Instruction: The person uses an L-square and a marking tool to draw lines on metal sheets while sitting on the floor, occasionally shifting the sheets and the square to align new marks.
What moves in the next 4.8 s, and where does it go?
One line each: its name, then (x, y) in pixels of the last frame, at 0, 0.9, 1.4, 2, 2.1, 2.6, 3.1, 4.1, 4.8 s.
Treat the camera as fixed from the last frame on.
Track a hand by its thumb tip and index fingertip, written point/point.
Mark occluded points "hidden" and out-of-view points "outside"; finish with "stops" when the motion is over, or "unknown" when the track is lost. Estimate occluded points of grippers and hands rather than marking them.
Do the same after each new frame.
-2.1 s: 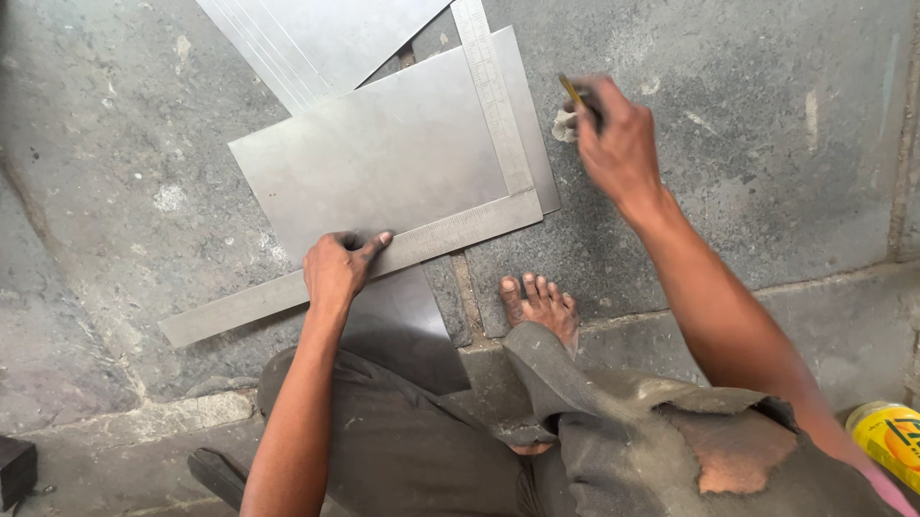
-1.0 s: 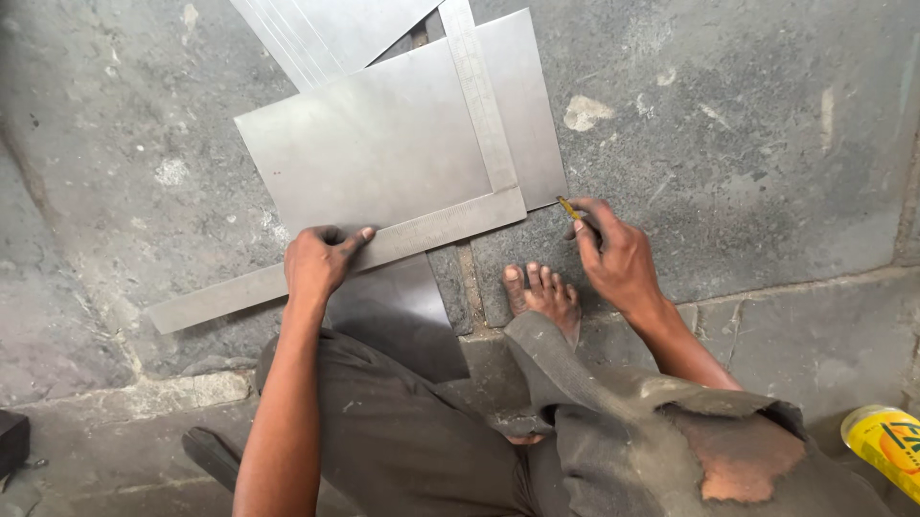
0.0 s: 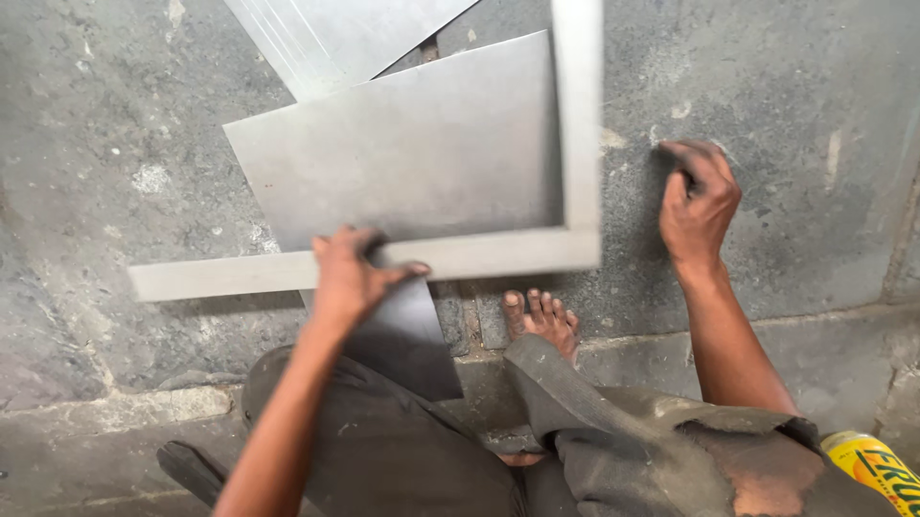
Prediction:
steel L-square: (453, 257) (399, 100) (397, 99) (396, 99) (392, 100) (479, 129) (534, 107) (533, 116) (529, 104)
small yellow marking tool: (589, 178) (589, 121) (525, 108) (504, 100) (501, 101) hidden hidden hidden hidden
left hand: (421, 267)/(386, 238) (363, 136)/(320, 104) (364, 135)/(323, 105) (363, 134)/(321, 108) (362, 137)/(319, 109) (413, 109)/(405, 52) (467, 28)/(465, 7) (387, 157)/(369, 134) (390, 154)/(372, 131)
right hand: (681, 171)/(662, 146) (576, 119)/(577, 109) (511, 110)/(516, 101) (506, 99)/(506, 99) (510, 106)/(510, 106) (610, 167)/(619, 155) (581, 220)/(588, 217) (578, 213)/(589, 224) (582, 210)/(589, 216)

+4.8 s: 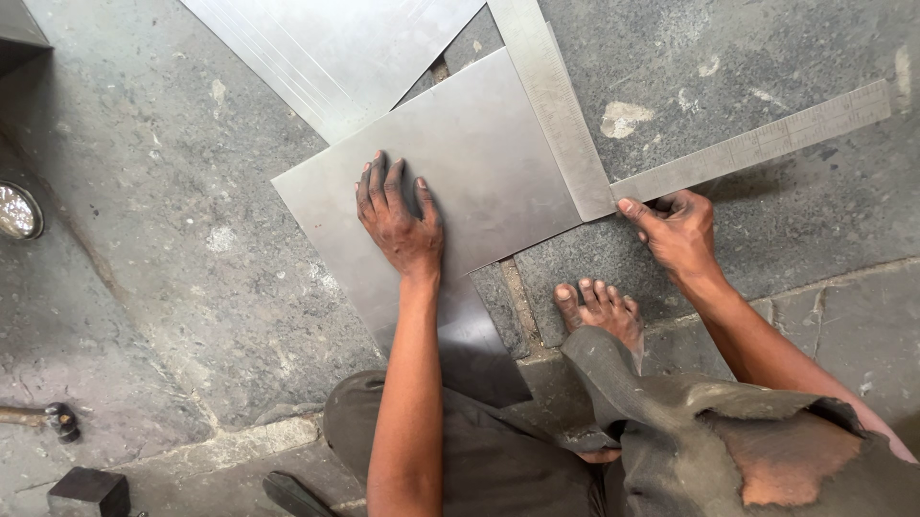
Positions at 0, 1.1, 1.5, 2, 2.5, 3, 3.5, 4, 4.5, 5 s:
steel L-square: (551, 106) (523, 227) (509, 236) (447, 109) (431, 103) (433, 102) (433, 102) (473, 199) (475, 196) (416, 146)
small yellow marking tool: hidden hidden (685, 169) (649, 168) (644, 166) (638, 164) (640, 165) (644, 159) (644, 158) (653, 152)
left hand: (419, 180)/(400, 161) (456, 231)/(422, 164) (460, 277)/(418, 256) (413, 162)/(372, 135) (398, 149)/(361, 120) (403, 151)/(365, 119) (404, 151)/(365, 120) (440, 236)/(411, 210) (440, 235)/(410, 209) (386, 194)/(349, 166)
right hand: (622, 204)/(633, 209) (675, 263)/(685, 265) (650, 173)/(648, 155) (639, 169)/(632, 152) (638, 171)/(634, 152) (636, 169)/(631, 152) (637, 169)/(632, 151) (643, 165)/(639, 145) (641, 163)/(637, 143) (648, 155)/(642, 136)

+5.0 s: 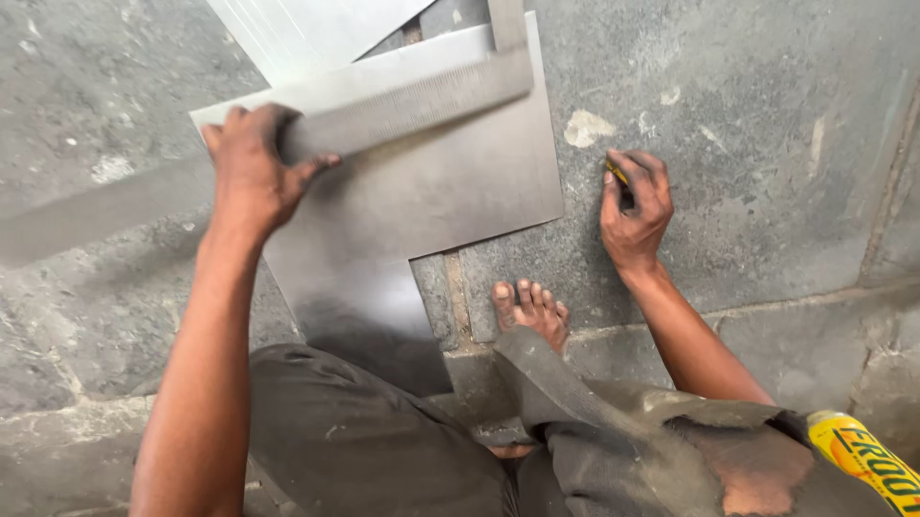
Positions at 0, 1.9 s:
steel L-square: (381, 118) (354, 80)
small yellow marking tool: (617, 171) (369, 109)
left hand: (339, 165)/(298, 125) (332, 121)/(290, 69)
right hand: (611, 173)/(610, 154) (383, 108)/(375, 106)

